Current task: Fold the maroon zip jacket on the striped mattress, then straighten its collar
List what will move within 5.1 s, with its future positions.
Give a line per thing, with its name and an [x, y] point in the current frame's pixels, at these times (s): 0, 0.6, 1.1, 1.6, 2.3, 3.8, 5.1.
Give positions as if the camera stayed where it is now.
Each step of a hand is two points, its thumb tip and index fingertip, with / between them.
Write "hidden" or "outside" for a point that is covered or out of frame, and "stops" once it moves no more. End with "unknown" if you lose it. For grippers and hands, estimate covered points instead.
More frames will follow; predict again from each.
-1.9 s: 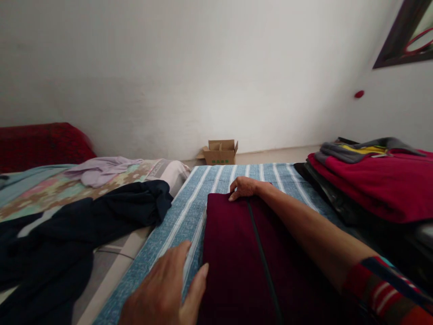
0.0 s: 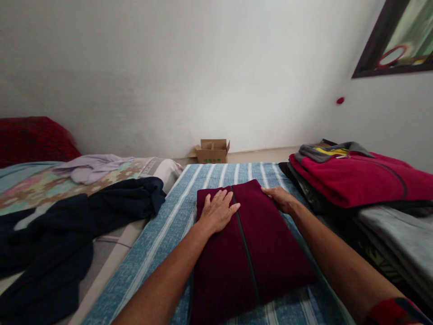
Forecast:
maroon zip jacket: [248, 246] [246, 245] [248, 244] [242, 207] [267, 314] [277, 315] [274, 306]
left hand: [238, 205]/[232, 194] [212, 198]/[208, 193] [216, 200]/[212, 198] [206, 164]/[205, 154] outside [301, 292]/[303, 291] [290, 273]/[296, 278]
right hand: [260, 189]/[261, 198] [262, 190]/[266, 199] [254, 196]/[259, 198] [275, 162]/[272, 157] outside [324, 310]/[318, 301] outside

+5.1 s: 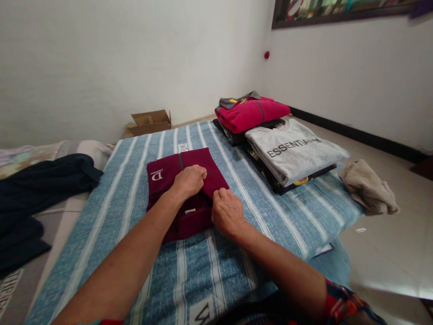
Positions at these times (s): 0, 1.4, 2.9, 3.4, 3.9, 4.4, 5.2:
maroon zip jacket: [188, 194] [187, 197] [184, 197] [182, 198] [184, 201] stops
left hand: [198, 178]/[204, 181] [194, 188]/[204, 180] [213, 207]/[209, 198] [209, 217]/[207, 206] [163, 228]/[153, 224] [157, 239]/[164, 232] [158, 247]/[172, 241]
right hand: [217, 205]/[215, 201] [210, 209]/[216, 205] [219, 210]/[216, 215] [246, 213]/[246, 213] [208, 220]/[206, 219] [165, 197]/[176, 202] [171, 198]/[175, 203]

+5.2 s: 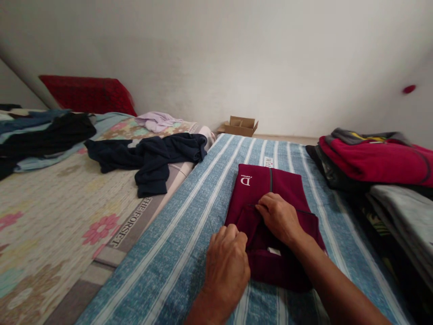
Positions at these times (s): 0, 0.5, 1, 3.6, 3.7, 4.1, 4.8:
maroon zip jacket: [272, 221] [272, 222] [273, 220] [282, 251] [277, 249] [272, 243] [276, 247]
left hand: [236, 249]/[247, 252] [237, 249]/[246, 252] [239, 241]/[245, 240] [242, 235]/[246, 223] [253, 249]/[258, 234] [272, 257]/[266, 231] [304, 260]/[295, 234]
right hand: [258, 205]/[258, 211] [253, 216]/[249, 218] [266, 191]/[263, 197] unknown

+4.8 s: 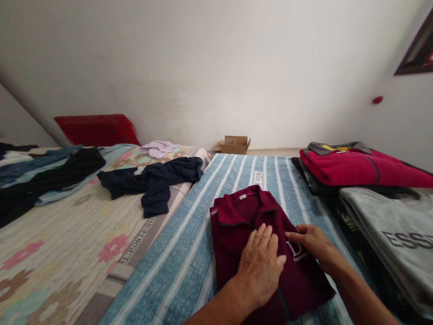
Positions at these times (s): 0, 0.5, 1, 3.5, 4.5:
maroon zip jacket: [264, 251] [261, 254] [262, 253] [257, 236] [255, 234]
left hand: [285, 259]/[279, 238] [290, 264]/[278, 238] [213, 222]/[211, 219] [230, 195]/[233, 192] [228, 191]/[234, 191]
right hand: [285, 234]/[296, 241] [288, 238]/[293, 243] [291, 239]/[298, 255] unknown

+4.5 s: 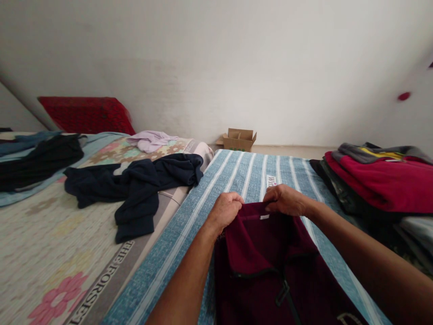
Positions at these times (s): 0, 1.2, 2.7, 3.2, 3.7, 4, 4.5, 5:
maroon zip jacket: [281, 284] [281, 283] [280, 281] [281, 283] [282, 285] [283, 286] [279, 288] [272, 287]
left hand: [238, 207]/[246, 208] [245, 208]/[247, 210] [245, 214]/[251, 213] [245, 209]/[249, 208] [240, 204]/[246, 203] [242, 205]/[246, 208] [238, 207]/[244, 204] [236, 203]/[238, 201]
right hand: [269, 210]/[270, 215] [268, 212]/[268, 212] [271, 206]/[274, 212] [264, 218]/[263, 215] [262, 212]/[267, 216] [259, 211]/[267, 213] [233, 263]/[250, 244] [242, 256]/[251, 246]

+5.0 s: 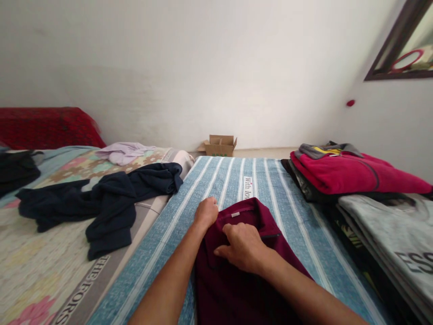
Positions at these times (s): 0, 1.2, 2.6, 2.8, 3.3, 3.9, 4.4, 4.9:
maroon zip jacket: [247, 275] [259, 293] [261, 296] [263, 296] [264, 299] [265, 304] [266, 304] [268, 305]
left hand: [214, 207]/[217, 205] [267, 222]/[263, 226] [271, 225]/[262, 227] [268, 232]/[257, 228] [266, 236]/[256, 234] [263, 235]/[261, 231] [217, 256]/[236, 241] [206, 276]/[223, 252]
right hand: [217, 252]/[226, 242] [274, 245]/[270, 253] [271, 247]/[264, 250] [271, 247]/[264, 250] [270, 249]/[265, 250] [272, 249]/[265, 246] [275, 248]/[269, 240] [273, 249]/[272, 242]

